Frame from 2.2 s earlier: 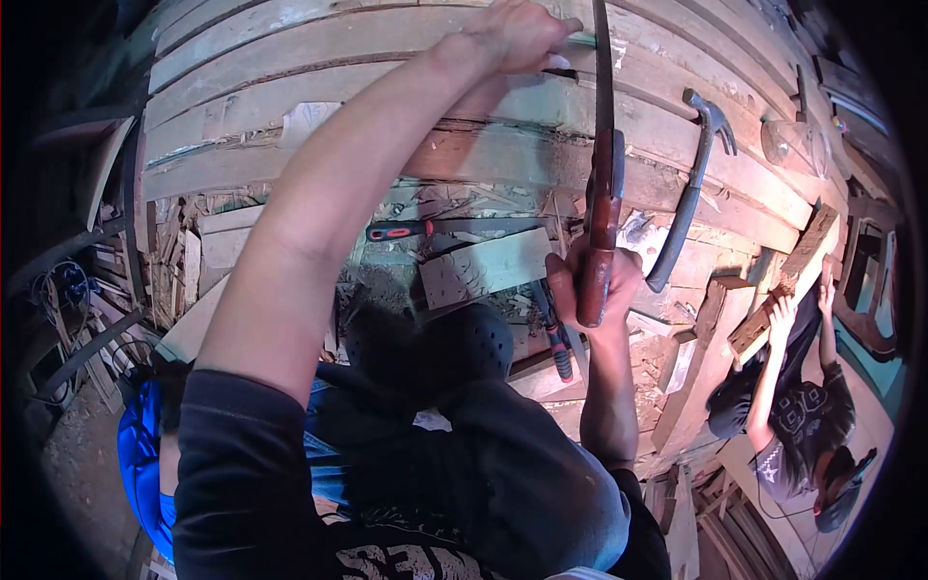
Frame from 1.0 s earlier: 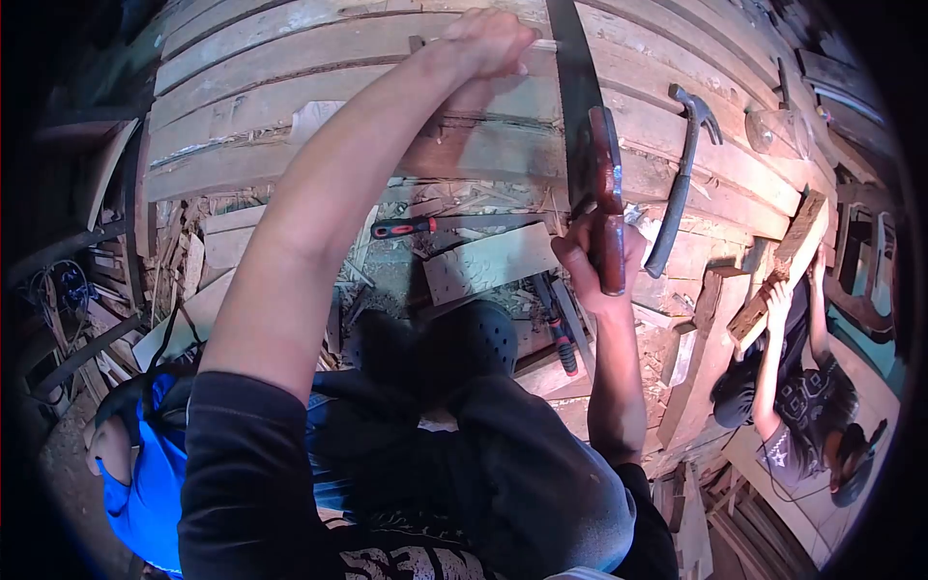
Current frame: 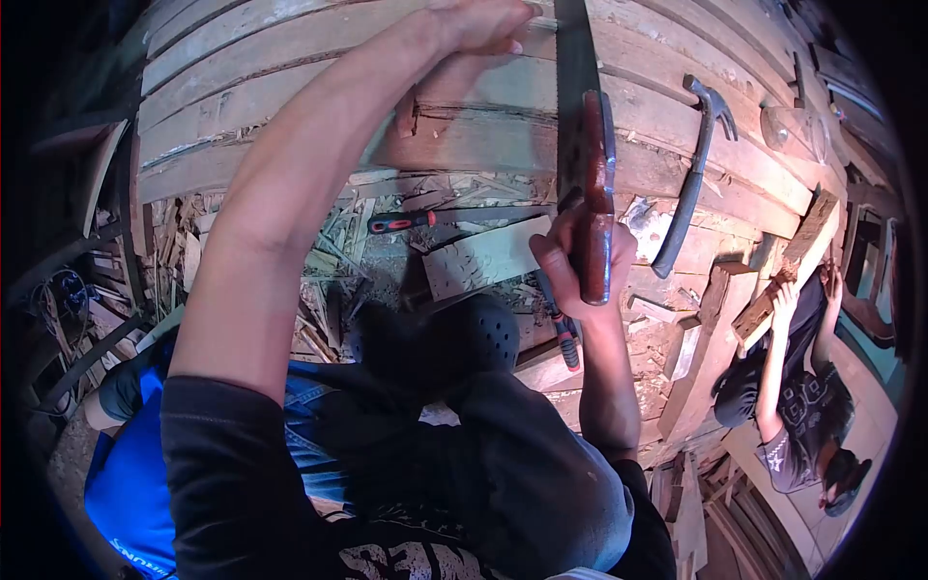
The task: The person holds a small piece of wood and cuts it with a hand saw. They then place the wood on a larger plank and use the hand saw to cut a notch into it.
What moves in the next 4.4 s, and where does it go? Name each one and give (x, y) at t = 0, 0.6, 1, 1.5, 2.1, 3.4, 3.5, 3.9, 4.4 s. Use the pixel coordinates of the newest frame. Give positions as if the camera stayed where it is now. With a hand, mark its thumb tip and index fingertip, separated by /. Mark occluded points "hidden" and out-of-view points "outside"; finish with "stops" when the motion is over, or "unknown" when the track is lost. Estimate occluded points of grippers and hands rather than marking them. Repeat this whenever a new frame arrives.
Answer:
hand saw with red-brown handle: (586, 116) (587, 131) (580, 121) (570, 126) (618, 187) (583, 208) (583, 207) (583, 215) (578, 218)
small thin strip of wood: (538, 22) (540, 31) (533, 49) (528, 44) (551, 69) (545, 101) (547, 100) (549, 109) (545, 113)
left hand: (515, 44)/(517, 26) (521, 50)/(519, 27) (514, 51)/(530, 27) (515, 57)/(525, 32) (529, 87)/(543, 54) (529, 123)/(533, 90) (529, 124)/(532, 92) (536, 126)/(535, 95) (527, 126)/(529, 99)
right hand: (539, 242)/(569, 258) (547, 251)/(571, 268) (544, 246)/(565, 265) (529, 249)/(556, 264) (569, 340)/(598, 361) (535, 338)/(560, 355) (531, 339)/(557, 356) (533, 347)/(558, 363) (532, 338)/(550, 359)

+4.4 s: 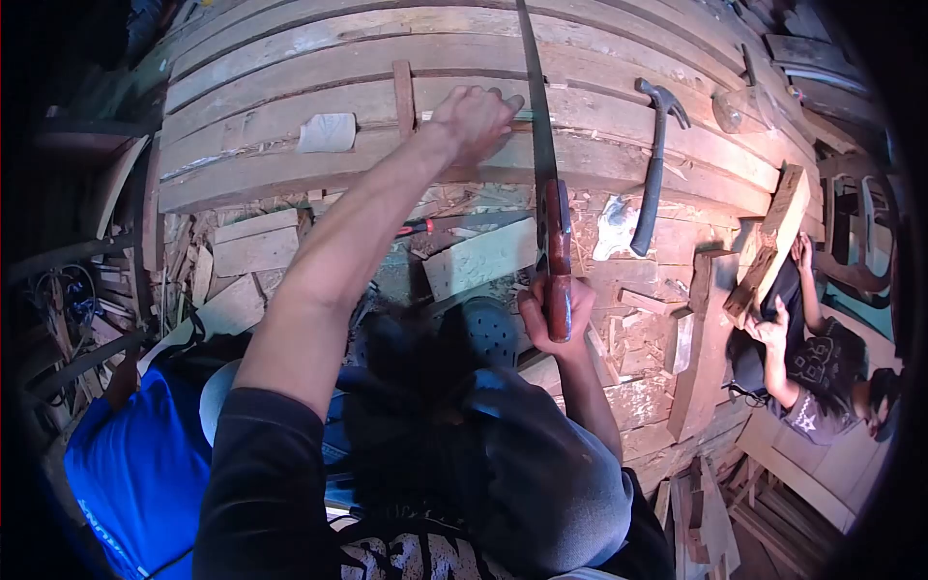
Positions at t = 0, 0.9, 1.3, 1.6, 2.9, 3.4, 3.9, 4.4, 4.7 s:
hand saw with red-brown handle: (550, 181) (541, 196) (540, 147) (542, 154) (548, 153) (545, 157) (546, 176) (542, 168) (546, 200)
right hand: (526, 292)/(544, 307) (537, 322)/(553, 331) (517, 269)/(535, 279) (510, 271)/(530, 288) (559, 215)/(541, 270) (568, 228)/(548, 285) (571, 238)/(547, 303) (567, 228)/(541, 293) (574, 268)/(546, 328)

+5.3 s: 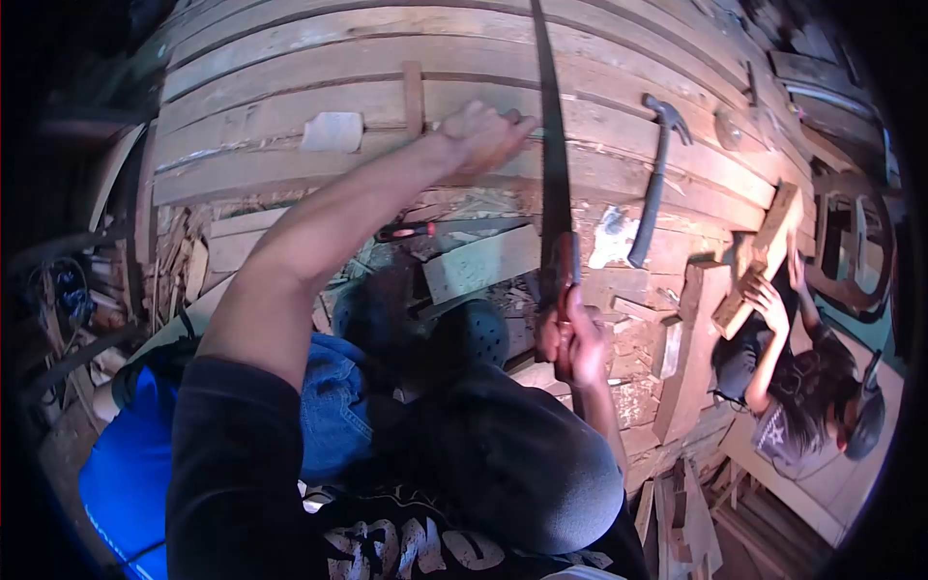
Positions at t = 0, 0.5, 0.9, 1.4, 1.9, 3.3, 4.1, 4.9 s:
hand saw with red-brown handle: (558, 215) (555, 168) (554, 182) (555, 221) (555, 167) (552, 149) (548, 212) (563, 184)
right hand: (582, 280)/(553, 335) (578, 236)/(546, 296) (574, 245)/(549, 303) (580, 274)/(545, 329) (574, 228)/(537, 286) (568, 202)/(533, 260) (568, 244)/(536, 304) (577, 225)/(546, 286)

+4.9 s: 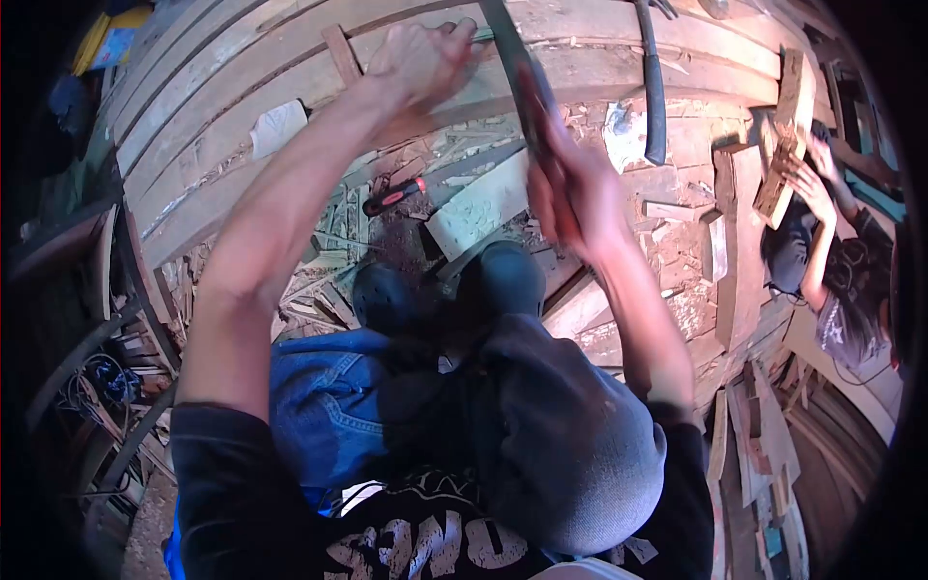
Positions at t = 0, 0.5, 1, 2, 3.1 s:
hand saw with red-brown handle: (528, 87) (530, 131) (519, 71) (502, 57) (510, 112)
right hand: (562, 131)/(548, 217) (563, 164)/(544, 250) (562, 128)/(546, 215) (547, 110)/(529, 199) (544, 146)/(525, 235)

